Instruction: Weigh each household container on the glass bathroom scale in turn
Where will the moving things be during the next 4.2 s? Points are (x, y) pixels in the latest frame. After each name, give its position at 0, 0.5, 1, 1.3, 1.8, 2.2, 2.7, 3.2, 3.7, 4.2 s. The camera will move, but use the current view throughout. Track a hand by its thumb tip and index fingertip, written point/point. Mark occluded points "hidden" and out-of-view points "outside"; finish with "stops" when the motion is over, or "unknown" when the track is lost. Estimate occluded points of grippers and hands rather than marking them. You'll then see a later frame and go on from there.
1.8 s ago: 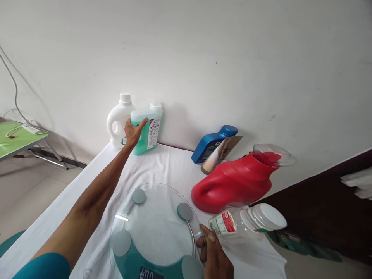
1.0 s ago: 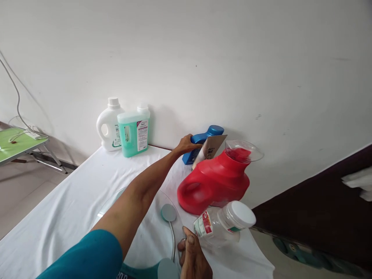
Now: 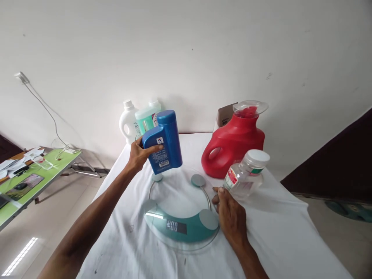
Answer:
blue plastic bottle: (163, 144) (171, 173) stops
left hand: (164, 147)/(157, 139) (171, 182)/(163, 169) (142, 167)/(155, 167) (135, 164)/(144, 171) (139, 165)/(145, 172) (139, 165)/(146, 172) (143, 167)/(146, 173) (143, 167)/(146, 173) (145, 168)/(146, 173) (146, 169)/(147, 173)

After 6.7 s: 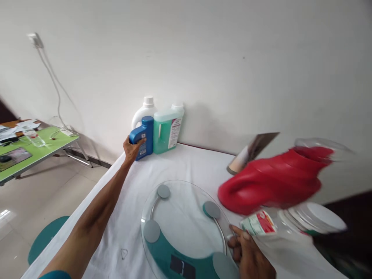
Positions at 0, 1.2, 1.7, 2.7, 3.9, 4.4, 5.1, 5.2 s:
red detergent jug: (273, 182) (268, 181) (230, 157) (191, 194) (191, 185) stops
left hand: (146, 139)/(138, 138) (290, 186)/(250, 185) (249, 158)/(215, 164) (175, 194)/(165, 201) (140, 184)/(150, 192) stops

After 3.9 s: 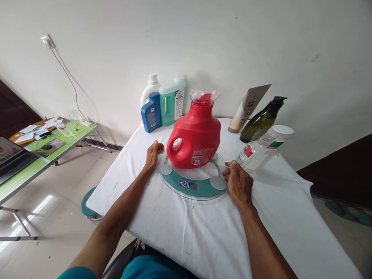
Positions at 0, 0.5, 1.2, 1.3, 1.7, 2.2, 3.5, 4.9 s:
red detergent jug: (195, 136) (195, 136) (195, 136) (195, 136) (195, 136) (195, 136) (198, 140) (167, 114)
left hand: (155, 140)/(164, 148) (156, 140)/(163, 148) (157, 139)/(163, 148) (157, 139)/(163, 148) (158, 140)/(164, 148) (159, 139)/(164, 148) (187, 127)/(176, 143) (161, 116)/(153, 117)

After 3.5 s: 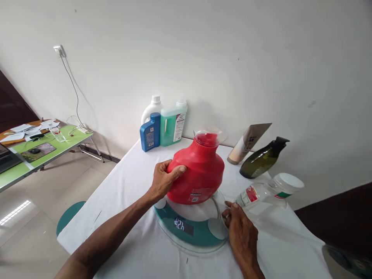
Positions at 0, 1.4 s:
red detergent jug: (196, 172) (166, 135)
left hand: (187, 163)/(172, 175) (160, 138)/(151, 138)

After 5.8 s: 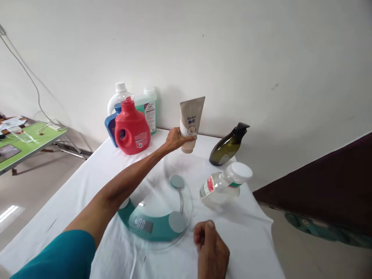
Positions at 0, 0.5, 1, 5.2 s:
beige squeeze tube: (191, 123) (153, 163) (154, 166) (154, 166)
left hand: (196, 139)/(191, 136) (154, 184)/(152, 175) (135, 171)/(138, 165) (142, 193)/(137, 162)
right hand: (209, 220)/(195, 238) (201, 211)/(190, 224) (191, 196)/(189, 198) (192, 191)/(186, 195)

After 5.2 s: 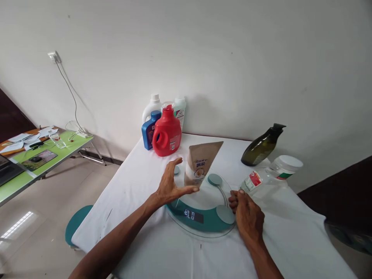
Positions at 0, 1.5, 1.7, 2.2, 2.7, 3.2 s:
beige squeeze tube: (201, 164) (193, 118) (194, 121) stops
dark green pump bottle: (262, 146) (262, 146) (262, 146) (268, 147) (226, 135) (196, 167)
left hand: (197, 186)/(183, 160) (196, 120)/(191, 115) (216, 122)/(207, 107) (281, 159)/(266, 146) (236, 143)/(226, 135) (205, 180)/(198, 168)

